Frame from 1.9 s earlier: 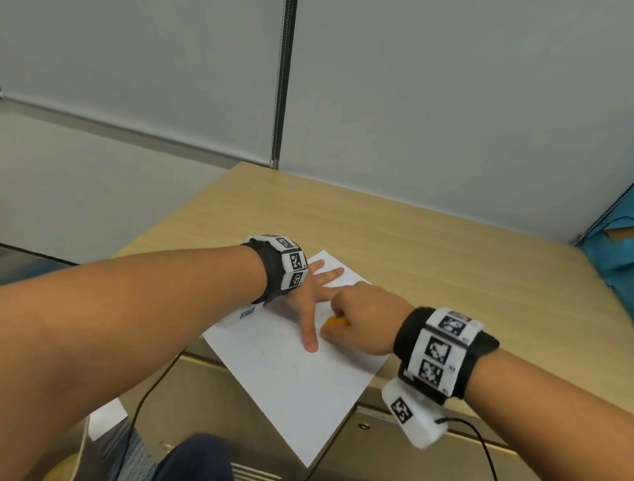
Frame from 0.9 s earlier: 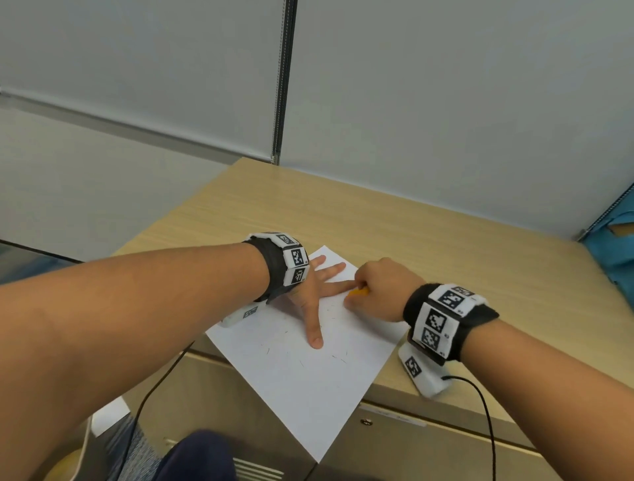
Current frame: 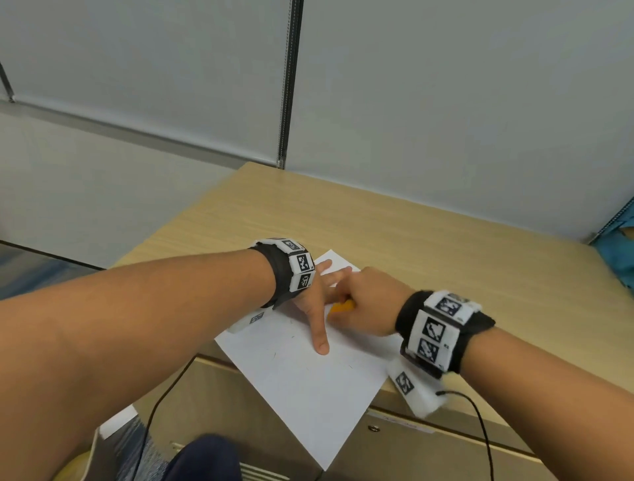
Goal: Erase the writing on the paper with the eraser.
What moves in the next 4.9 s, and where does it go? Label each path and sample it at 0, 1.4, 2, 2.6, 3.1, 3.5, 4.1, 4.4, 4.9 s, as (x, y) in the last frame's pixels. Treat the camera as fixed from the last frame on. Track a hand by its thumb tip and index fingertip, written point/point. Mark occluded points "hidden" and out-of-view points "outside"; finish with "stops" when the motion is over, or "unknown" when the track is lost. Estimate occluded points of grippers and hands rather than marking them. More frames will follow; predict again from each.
white sheet of paper: (317, 345) (317, 342) (321, 338) (324, 337) (317, 336) (320, 327) (318, 322) stops
orange eraser: (343, 308) (389, 318) (390, 318) (387, 319) (385, 319) (363, 294) (346, 285) (343, 284) (345, 294)
left hand: (319, 351)/(353, 289) (318, 352)/(360, 283) (312, 364)/(323, 305) (314, 401)/(331, 322) (308, 333)/(335, 271) (297, 350)/(340, 280) (305, 345)/(341, 277) stops
right hand: (330, 313)/(344, 315) (373, 320)/(401, 323) (373, 320)/(399, 322) (372, 318)/(397, 321) (373, 318)/(397, 322) (351, 292)/(374, 299) (336, 293)/(353, 295) (337, 286)/(355, 291) (336, 297)/(357, 300)

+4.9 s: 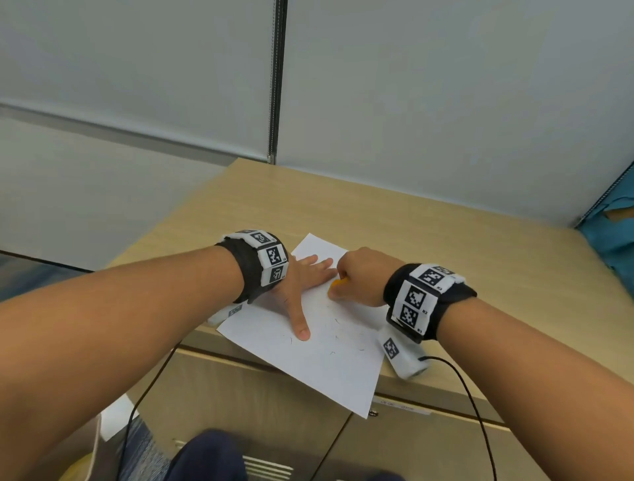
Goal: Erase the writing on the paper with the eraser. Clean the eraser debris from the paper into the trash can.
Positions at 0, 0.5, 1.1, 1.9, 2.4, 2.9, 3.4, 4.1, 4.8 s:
white sheet of paper: (314, 313) (318, 310) (325, 311) (326, 298) (327, 301) (275, 318) (200, 338) (80, 408) outside
orange eraser: (340, 284) (369, 293) (356, 281) hidden hidden (473, 325) (473, 325) (473, 325) hidden
left hand: (301, 336)/(335, 267) (301, 335)/(334, 266) (316, 341)/(328, 266) (300, 359)/(316, 317) (310, 324)/(315, 309) (209, 332)/(207, 290) (129, 358)/(127, 320) outside outside
right hand: (332, 288)/(352, 290) (358, 273)/(382, 307) (355, 293)/(377, 289) (446, 281)/(461, 306) (425, 303)/(423, 287) (379, 325)/(366, 313) (311, 366)/(303, 335) (230, 341)/(198, 357) (109, 462)/(86, 468)

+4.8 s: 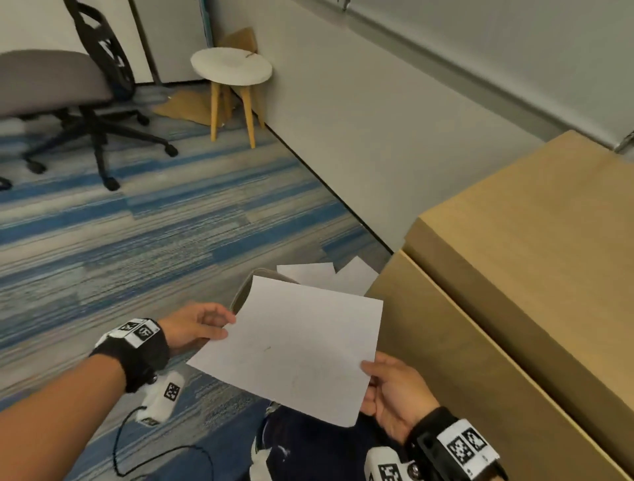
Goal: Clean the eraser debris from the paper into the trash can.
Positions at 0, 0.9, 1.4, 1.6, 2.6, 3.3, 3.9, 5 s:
white sheet of paper: (295, 342) (280, 307) (284, 305) (285, 305) (296, 307) (305, 304) (302, 305) (353, 294)
left hand: (233, 338)/(231, 324) (284, 324)/(284, 317) (296, 313)/(299, 303) (283, 320)/(282, 308) (300, 313)/(303, 307) (285, 304)/(277, 306) (288, 330)/(289, 315) (268, 272)/(273, 277)
right hand: (360, 365)/(344, 355) (304, 327)/(300, 321) (305, 324)/(300, 314) (307, 324)/(301, 316) (318, 323)/(307, 315) (323, 320)/(313, 310) (328, 318)/(315, 306) (449, 324)/(427, 321)

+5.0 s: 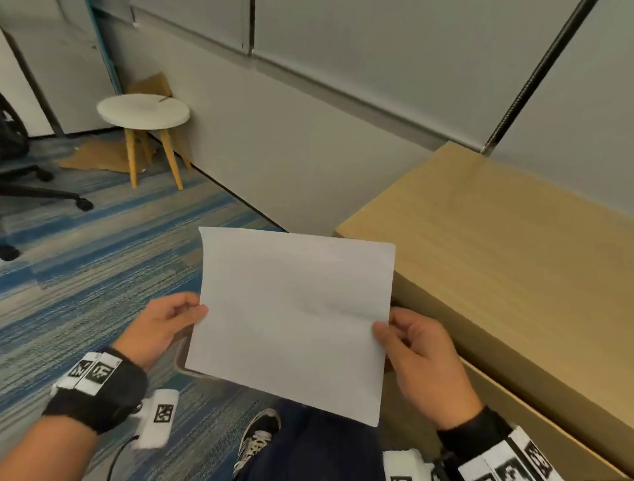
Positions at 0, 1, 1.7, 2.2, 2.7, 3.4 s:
white sheet of paper: (293, 314) (417, 336) (250, 315) (286, 301) (542, 297) (588, 320)
left hand: (205, 312)/(211, 316) (319, 327)/(301, 309) (209, 326)/(211, 332) (222, 281)/(238, 289) (433, 231)/(436, 200) (503, 289)/(508, 267)
right hand: (380, 323)/(361, 324) (529, 379)/(520, 385) (282, 311)/(282, 321) (343, 297)/(342, 307) outside outside

